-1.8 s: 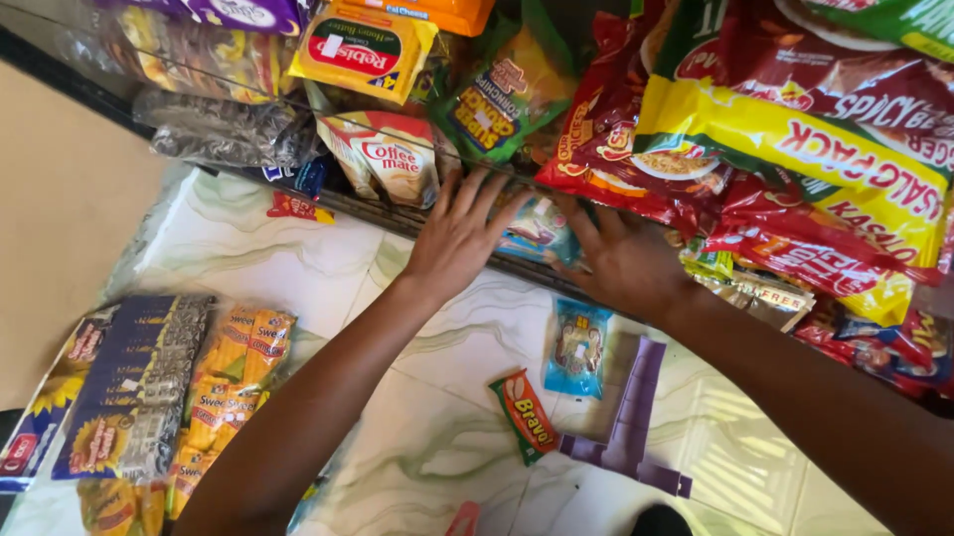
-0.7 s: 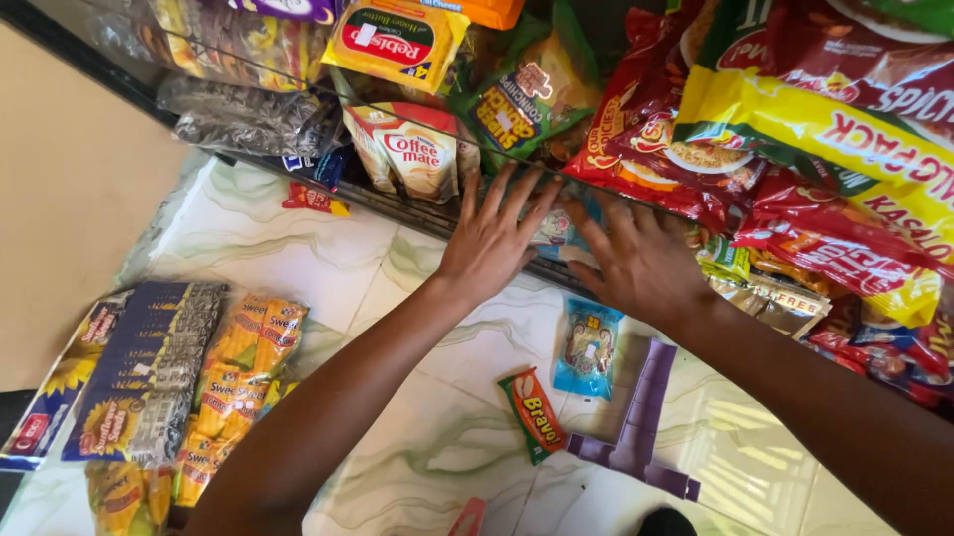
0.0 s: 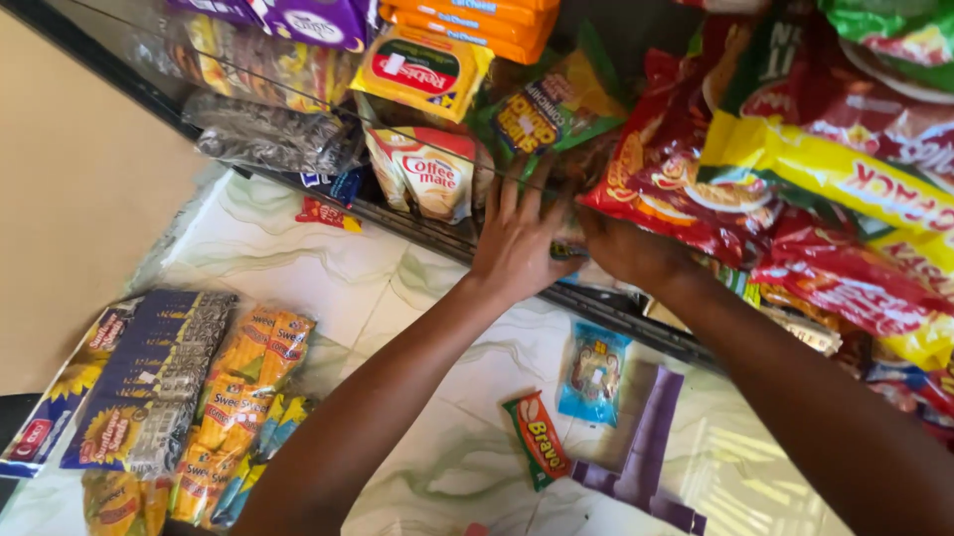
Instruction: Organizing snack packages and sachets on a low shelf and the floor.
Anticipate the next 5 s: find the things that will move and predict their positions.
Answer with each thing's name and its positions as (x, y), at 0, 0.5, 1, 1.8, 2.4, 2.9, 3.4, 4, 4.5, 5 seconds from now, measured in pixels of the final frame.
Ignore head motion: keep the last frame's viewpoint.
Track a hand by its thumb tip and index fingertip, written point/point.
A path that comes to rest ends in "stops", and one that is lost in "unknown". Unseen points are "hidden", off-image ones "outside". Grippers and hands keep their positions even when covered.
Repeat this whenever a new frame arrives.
light blue seahorse packet: (593, 374) (593, 374) (593, 374) (593, 374) (593, 374) (593, 374) (593, 374) (605, 379) (573, 395) (524, 331)
light blue seahorse packet: (568, 243) (564, 217) stops
green Super Crunch corn chips bag: (546, 110) (528, 97) (526, 99) (541, 83) (556, 59) (569, 43) (521, 179) stops
left hand: (576, 261)/(571, 192) (576, 238)/(573, 134) (571, 232)/(558, 111) (528, 114)/(538, 76) (527, 142)/(543, 84) (529, 151)/(540, 95) (555, 325)/(546, 301) (604, 378)/(615, 324) (559, 358)/(556, 355) (464, 284)/(462, 290)
right hand: (590, 216)/(585, 178) (574, 180)/(580, 123) (572, 170)/(591, 114) (568, 137)/(568, 127) (553, 173)/(583, 112) (551, 198)/(578, 126) (586, 329)/(576, 297) (607, 410)/(634, 382) (589, 421)/(604, 417) (565, 421)/(558, 349)

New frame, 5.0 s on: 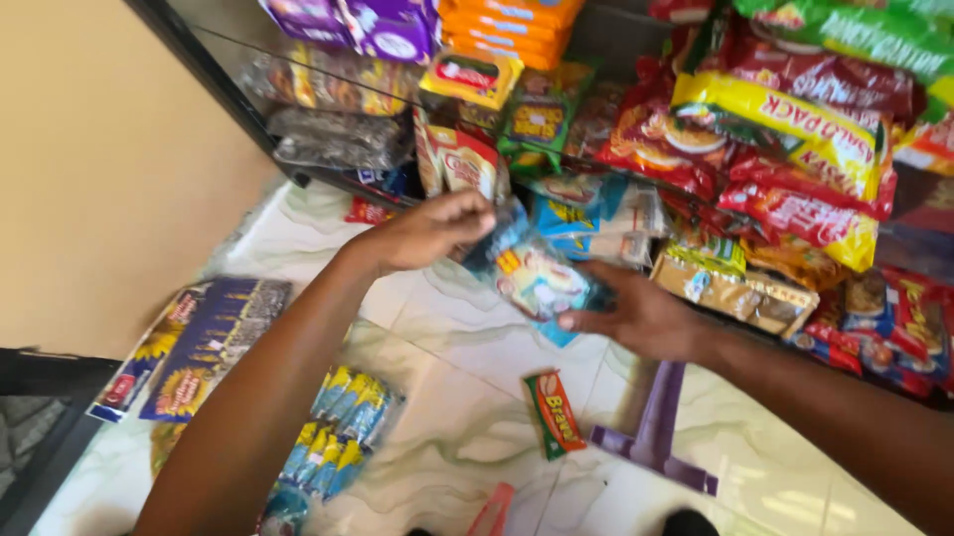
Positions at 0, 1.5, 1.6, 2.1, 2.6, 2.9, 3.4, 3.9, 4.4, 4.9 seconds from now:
light blue seahorse packet: (532, 275) (443, 83) (438, 62) (456, 53) (453, 30) (443, 50) (451, 46) (459, 31) (429, 80) (467, 78)
left hand: (489, 228)/(486, 239) outside outside outside outside outside outside outside (365, 19)/outside (374, 53)/(406, 17)
right hand: (562, 329)/(558, 284) (490, 149)/(474, 129) (496, 131)/(482, 130) (492, 116)/(486, 101) (467, 149)/(492, 90) (478, 122)/(510, 22) (476, 148)/(474, 72) (489, 146)/outside (505, 138)/(526, 55) (552, 92)/(567, 44)

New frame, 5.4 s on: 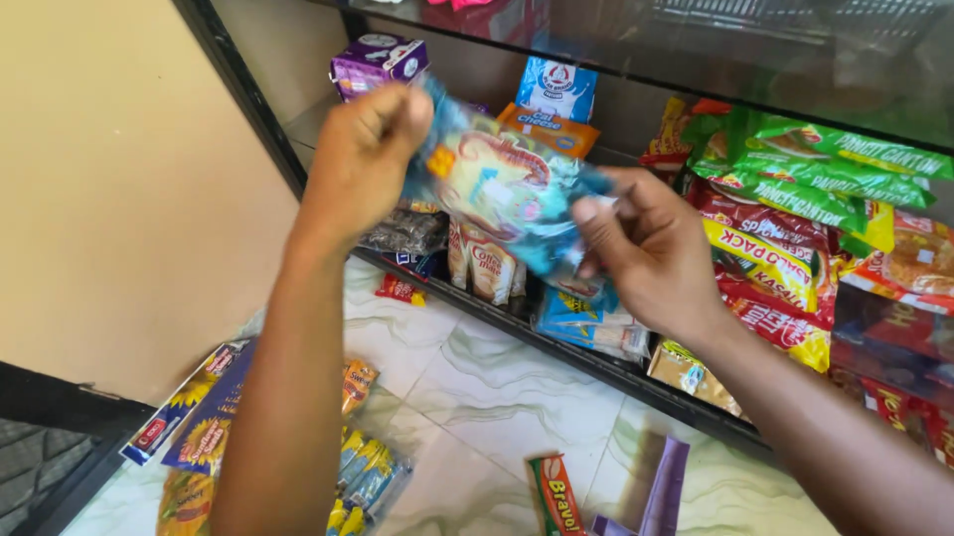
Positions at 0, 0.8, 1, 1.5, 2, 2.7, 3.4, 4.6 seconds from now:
light blue seahorse packet: (499, 182) (498, 243) (503, 296) (590, 300) (593, 279) (591, 279) (572, 246) (564, 260)
left hand: (439, 115)/(438, 139) (471, 175)/(476, 148) (444, 283)/(449, 259) (551, 294)/(550, 267) (557, 282)/(549, 260) (565, 337)/(554, 285) (547, 303)/(559, 261) (539, 303)/(565, 270)
right hand: (582, 214)/(574, 197) (540, 299)/(533, 307) (560, 300)/(553, 294) (641, 317)/(637, 301) (600, 328)/(599, 286) (609, 330)/(628, 287) (606, 310)/(589, 295) (584, 316)/(593, 268)

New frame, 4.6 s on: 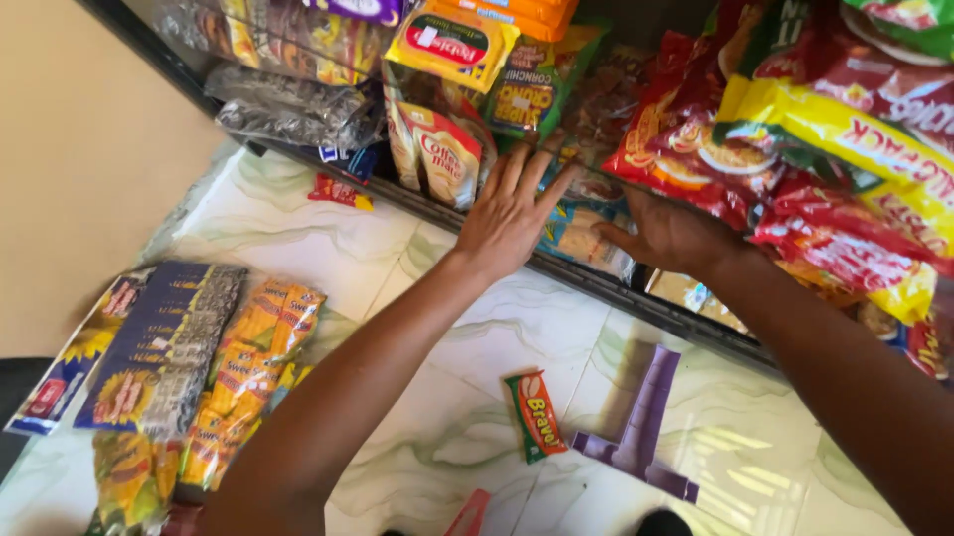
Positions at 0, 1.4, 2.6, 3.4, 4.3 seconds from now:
light blue seahorse packet: (584, 189) (640, 307) stops
orange and green Bravo biscuit packet: (535, 415) (523, 324) hidden hidden hidden
left hand: (534, 209)/(571, 160) (520, 306)/(526, 288) unknown
right hand: (598, 227)/(614, 155) (515, 350)/(540, 309) (532, 161)/(522, 93) unknown

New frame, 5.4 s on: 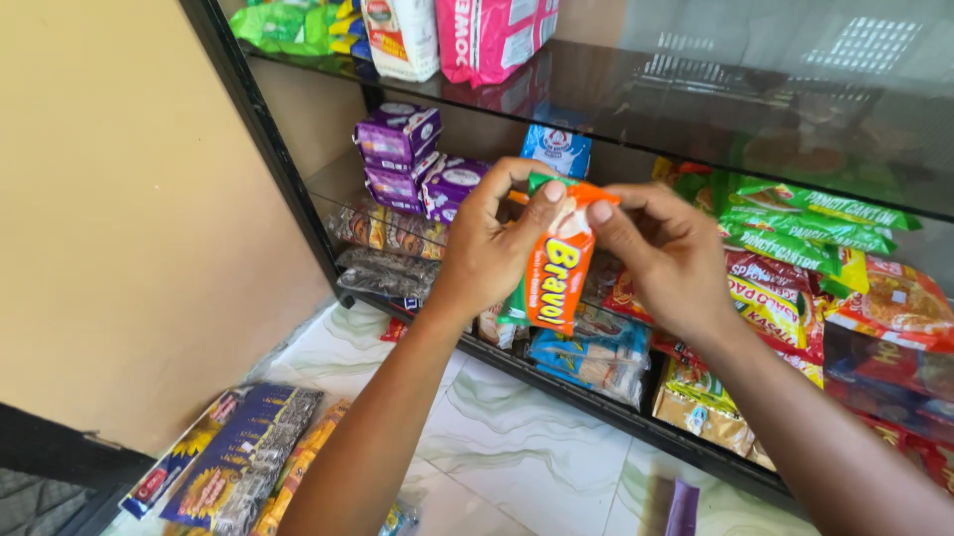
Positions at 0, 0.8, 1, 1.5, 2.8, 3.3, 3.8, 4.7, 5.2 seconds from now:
orange and green Bravo biscuit packet: (556, 256) (576, 204) (576, 215) (545, 209) (507, 252) (510, 202) (508, 208) (515, 218) (502, 225)
left hand: (558, 190)/(555, 188) (499, 189)/(480, 150) (507, 197)/(506, 165) (493, 202)/(500, 188) (467, 203)/(453, 220) (477, 200)/(460, 183) (492, 211)/(485, 197) (498, 236)/(491, 213) (443, 266)/(437, 258)
right hand: (601, 215)/(594, 206) (652, 200)/(643, 220) (646, 199)/(661, 219) (616, 221)/(610, 204) (548, 260)/(530, 253) (519, 235)/(550, 190) (513, 236)/(537, 207) (521, 237)/(533, 218) (496, 268)/(497, 246)

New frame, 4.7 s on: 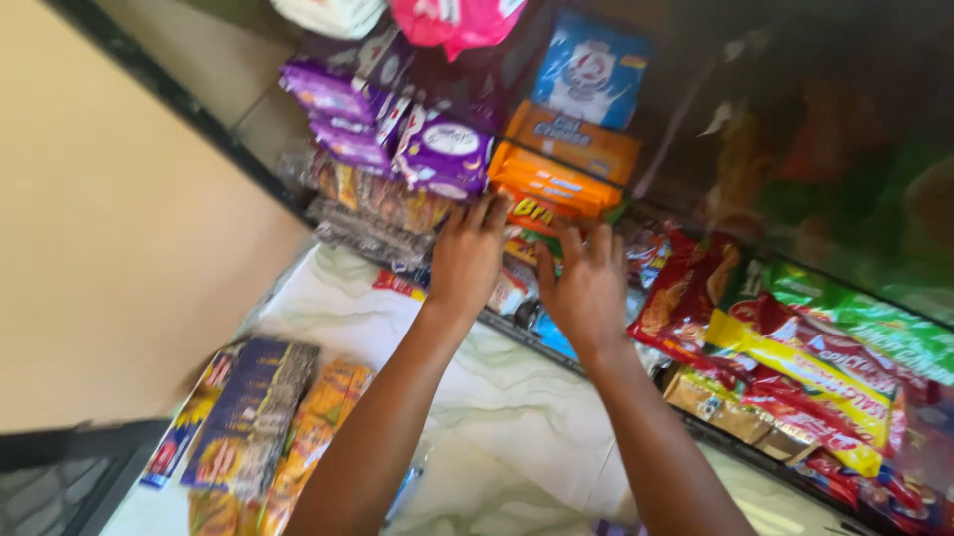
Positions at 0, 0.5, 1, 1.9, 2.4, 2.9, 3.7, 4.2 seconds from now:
orange and green Bravo biscuit packet: (534, 223) (517, 261) stops
strip of green Milo sachets: hidden outside outside outside outside outside outside (367, 510)
left hand: (511, 231)/(501, 197) (440, 294)/(432, 283) (335, 483)/(320, 466) outside outside outside outside/(355, 535) outside/(387, 535)
right hand: (541, 249)/(559, 221) (508, 316)/(510, 294) (374, 482)/(377, 450) outside outside outside (383, 526)/(368, 495) outside/(409, 503)

